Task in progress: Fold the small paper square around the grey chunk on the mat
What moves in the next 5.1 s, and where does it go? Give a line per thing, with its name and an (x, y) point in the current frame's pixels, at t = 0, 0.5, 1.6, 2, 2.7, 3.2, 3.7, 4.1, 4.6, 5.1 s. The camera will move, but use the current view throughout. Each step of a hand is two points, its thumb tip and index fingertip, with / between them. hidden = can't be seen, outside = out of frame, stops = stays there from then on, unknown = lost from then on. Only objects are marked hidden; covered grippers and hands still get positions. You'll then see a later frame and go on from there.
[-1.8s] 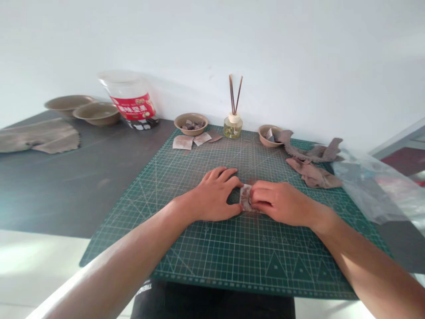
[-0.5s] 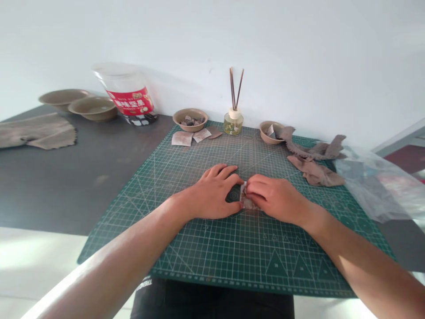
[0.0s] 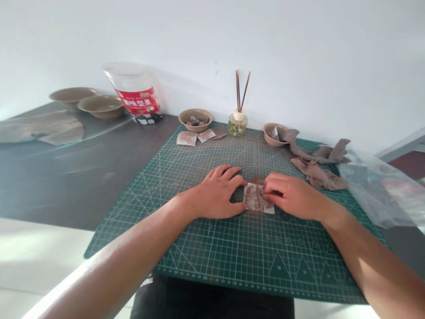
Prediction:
small dark grey chunk: (264, 194) (252, 191) (260, 198) hidden hidden hidden hidden hidden (260, 191) hidden
right hand: (261, 197)/(263, 202) (261, 193)/(262, 198) (259, 196)/(261, 200) (259, 200)/(261, 205) (254, 203)/(253, 207) (257, 199)/(257, 202) (258, 198)/(260, 202) (259, 196)/(259, 201) (260, 193)/(261, 198) (259, 196)/(260, 201)

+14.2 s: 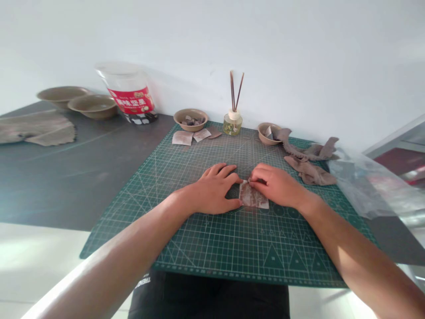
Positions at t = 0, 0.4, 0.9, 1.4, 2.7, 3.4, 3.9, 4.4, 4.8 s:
small dark grey chunk: (250, 181) (256, 190) (254, 187) (252, 183) (276, 163) (271, 167) (269, 167) (267, 166) (268, 169)
left hand: (243, 204)/(242, 183) (242, 205)/(242, 184) (242, 206)/(243, 185) (242, 205)/(242, 183) (272, 176)/(271, 170) (269, 169)/(265, 169) (269, 173)/(266, 173) (267, 168)/(263, 177) (265, 166)/(266, 176)
right hand: (253, 189)/(255, 194) (257, 196)/(261, 200) (257, 200)/(260, 204) (255, 190)/(259, 195) (285, 163)/(285, 156) (282, 168)/(282, 160) (278, 172)/(282, 166) (275, 175)/(276, 169) (275, 174)/(276, 172)

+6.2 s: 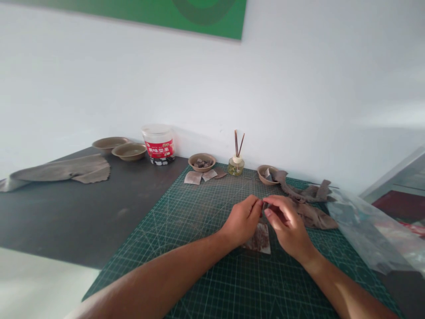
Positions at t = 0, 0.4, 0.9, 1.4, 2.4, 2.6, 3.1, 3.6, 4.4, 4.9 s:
small dark grey chunk: (264, 206) (267, 204) (269, 203) (265, 204) (261, 211) (260, 225) (252, 232) (254, 232) (257, 233) (258, 234)
left hand: (260, 202)/(260, 212) (264, 210)/(267, 201) (264, 208)/(267, 205) (261, 205)/(266, 204) (257, 202)/(256, 213) (245, 212)/(253, 213) (242, 243)/(247, 225) (243, 245)/(246, 227) stops
right hand: (267, 211)/(264, 201) (273, 205)/(271, 199) (272, 209)/(272, 201) (269, 210)/(267, 201) (266, 214)/(263, 208) (264, 231)/(258, 228) (256, 237)/(253, 238) (255, 237)/(252, 236) (254, 243)/(253, 247) (256, 238)/(258, 244)

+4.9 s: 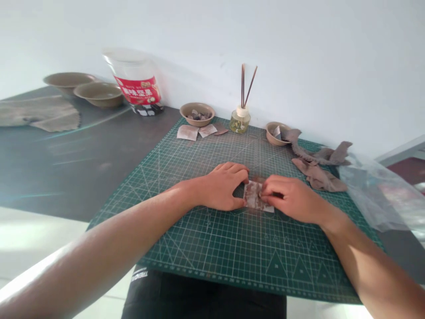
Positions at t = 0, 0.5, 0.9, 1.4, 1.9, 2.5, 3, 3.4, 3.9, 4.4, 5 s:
small dark grey chunk: (262, 195) (256, 186) (263, 187) (256, 187) (259, 200) (264, 191) (257, 191) (258, 184) (261, 201) (258, 184) (253, 191)
right hand: (259, 198)/(262, 204) (262, 191)/(262, 195) (263, 192)/(265, 198) (261, 192)/(262, 196) (262, 198)/(263, 203) (266, 193)/(266, 199) (263, 193)/(264, 198) (263, 191)/(265, 196) (262, 199)/(262, 204) (263, 191)/(264, 197) (262, 197)/(262, 201)

